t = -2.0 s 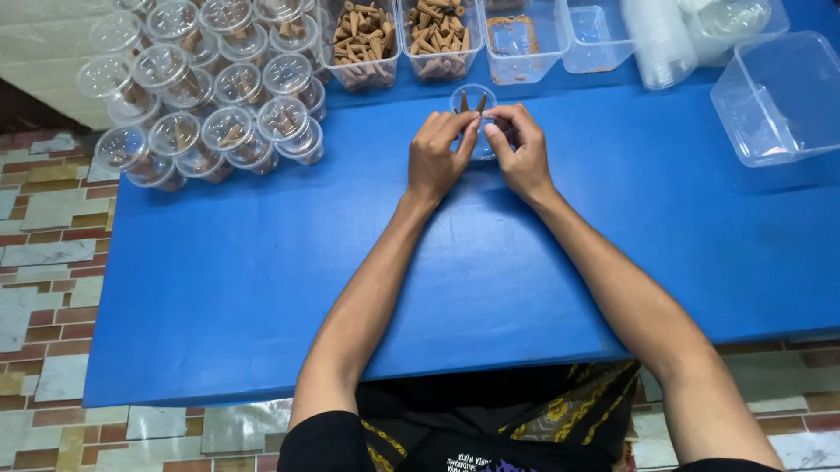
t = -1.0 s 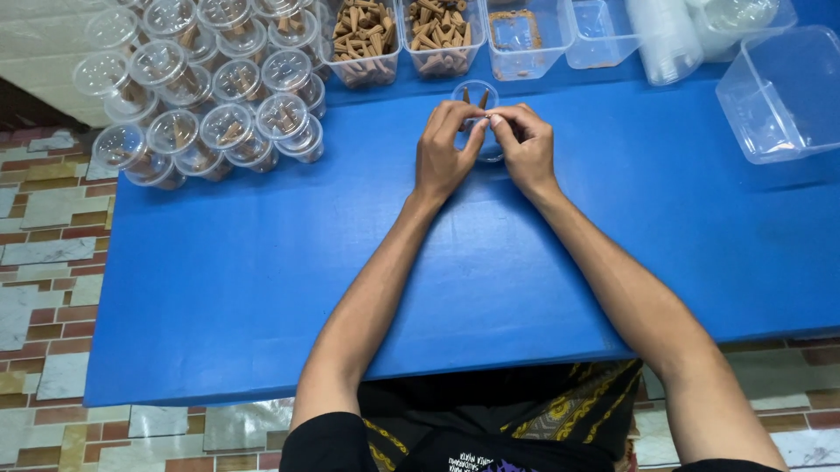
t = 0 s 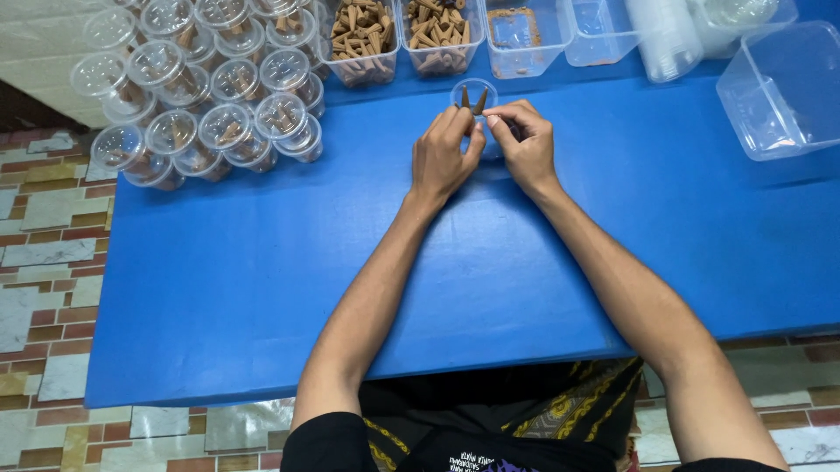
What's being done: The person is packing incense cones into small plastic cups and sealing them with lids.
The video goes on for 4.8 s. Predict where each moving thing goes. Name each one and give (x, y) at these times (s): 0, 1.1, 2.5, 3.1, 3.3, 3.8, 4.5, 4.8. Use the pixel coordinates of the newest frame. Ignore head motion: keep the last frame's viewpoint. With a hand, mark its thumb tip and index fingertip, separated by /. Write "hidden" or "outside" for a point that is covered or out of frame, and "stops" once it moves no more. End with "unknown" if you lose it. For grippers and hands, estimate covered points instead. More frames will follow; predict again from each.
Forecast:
small clear plastic cup: (474, 100) (475, 98) (476, 103) (484, 116) stops
clear round plastic lid: (491, 140) (491, 140) (535, 100) (493, 106) (489, 108) stops
left hand: (481, 125)/(468, 136) (473, 121)/(462, 137) (477, 124)/(469, 108) (484, 136)/(466, 87) (484, 135)/(465, 85) (483, 134)/(466, 87) (485, 134)/(469, 100) (485, 135)/(470, 103)
right hand: (488, 121)/(483, 115) (502, 108)/(489, 107) (545, 93)/(544, 73) (504, 109)/(499, 87) (494, 116)/(488, 96) (492, 125)/(482, 100) (494, 131)/(480, 104) (492, 131)/(478, 106)

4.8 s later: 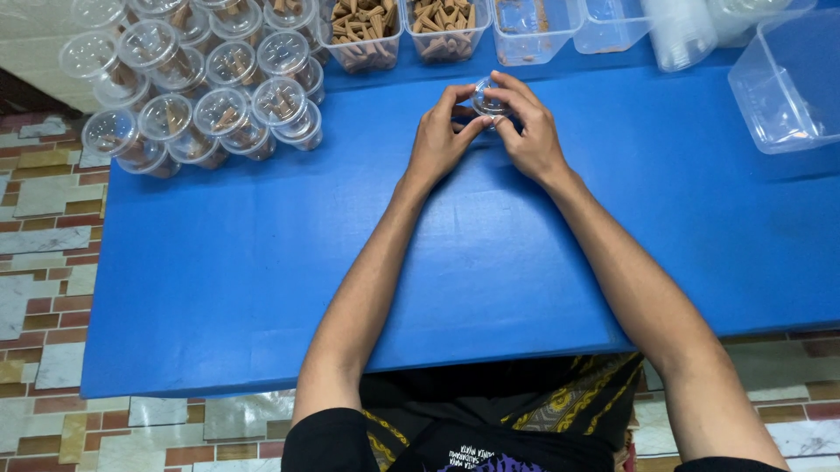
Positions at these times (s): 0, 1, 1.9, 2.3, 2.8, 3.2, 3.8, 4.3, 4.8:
small clear plastic cup: (488, 105) (488, 107) (490, 111) (490, 112) (483, 104) (484, 104) (488, 100) (438, 64) (208, 37)
clear round plastic lid: (491, 97) (491, 98) (491, 98) (490, 100) (483, 96) (484, 97) (488, 94) (436, 56) (203, 29)
left hand: (490, 124)/(476, 90) (484, 123)/(476, 90) (478, 116)/(479, 97) (482, 117)/(484, 97) (480, 120)/(483, 102) (483, 116)/(480, 95) (481, 114)/(478, 91) (426, 83)/(427, 58) (204, 57)/(187, 37)
right hand: (497, 119)/(484, 93) (493, 122)/(485, 92) (498, 113)/(490, 93) (500, 113)/(491, 90) (487, 122)/(479, 90) (494, 114)/(492, 79) (492, 111)/(500, 80) (452, 102)/(451, 62) (231, 60)/(218, 28)

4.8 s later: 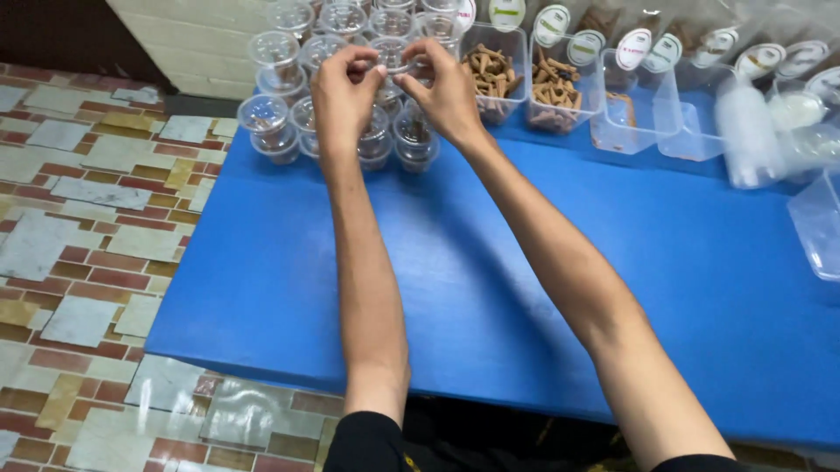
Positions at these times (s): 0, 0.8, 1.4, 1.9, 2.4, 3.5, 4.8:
small clear plastic cup: hidden hidden hidden hidden (759, 185) (750, 193) (537, 155)
left hand: (381, 73)/(376, 56) (371, 69)/(371, 50) (662, 209)/(672, 187) (725, 208)/(747, 172) (731, 211)/(751, 174) (728, 211)/(756, 176) (537, 176)/(536, 123)
right hand: (398, 82)/(404, 56) (426, 97)/(424, 59) (775, 178)/(783, 162) (766, 196)/(795, 175) (766, 191)/(794, 177) (769, 200)/(782, 181) (543, 155)/(541, 150)

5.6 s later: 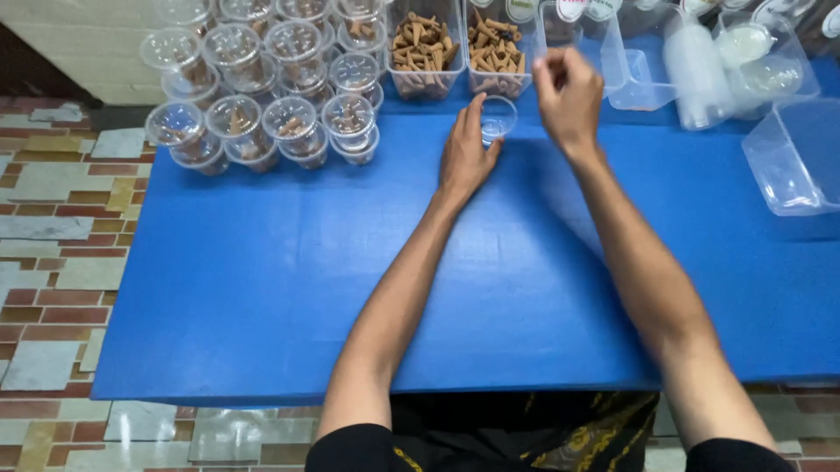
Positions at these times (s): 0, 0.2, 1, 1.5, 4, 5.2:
brown incense cone: hidden hidden hidden (486, 109) (485, 126) (485, 126)
right hand: (541, 63)/(539, 66) (527, 28)/(525, 26) (504, 26)/(518, 21) (484, 109)/(500, 100) (519, 20)/(525, 19) (496, 116)/(490, 108)

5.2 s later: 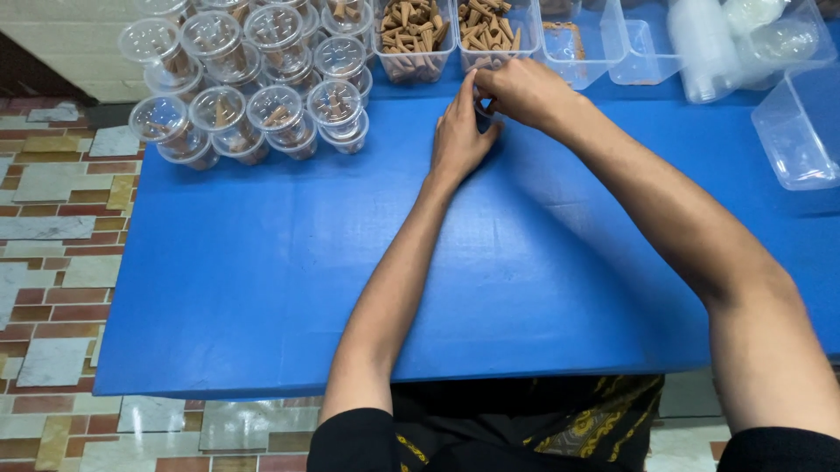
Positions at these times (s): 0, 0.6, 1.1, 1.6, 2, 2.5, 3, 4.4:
brown incense cone: hidden hidden hidden (505, 3) (511, 103) (506, 110) stops
right hand: (493, 98)/(486, 89) (505, 12)/(497, 4) unknown

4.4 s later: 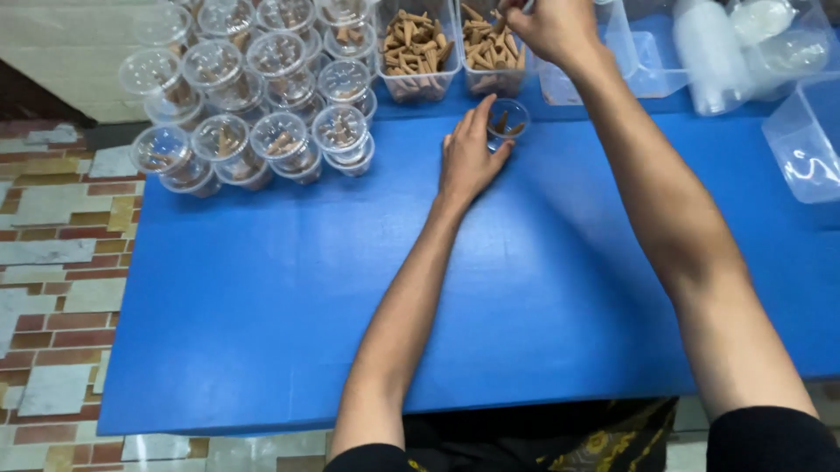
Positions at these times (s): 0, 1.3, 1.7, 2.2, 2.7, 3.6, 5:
small clear plastic cup: (507, 122) (502, 126) (525, 127) (709, 151) (733, 142) (732, 146) (732, 149)
brown incense cone: (504, 121) (502, 125) (529, 127) (715, 151) (736, 139) stops
left hand: (509, 142)/(490, 95) (505, 151)/(485, 100) (529, 156)/(512, 108) (697, 178)/(699, 126) (724, 166)/(720, 119) (720, 173)/(714, 122) (721, 174)/(715, 122)
right hand: (504, 19)/(506, 18) (517, 152)/(524, 109) (539, 154)/(550, 117) (713, 176)/(740, 147) (737, 176)/(783, 151) (776, 68)/(783, 61) (806, 61)/(814, 47)

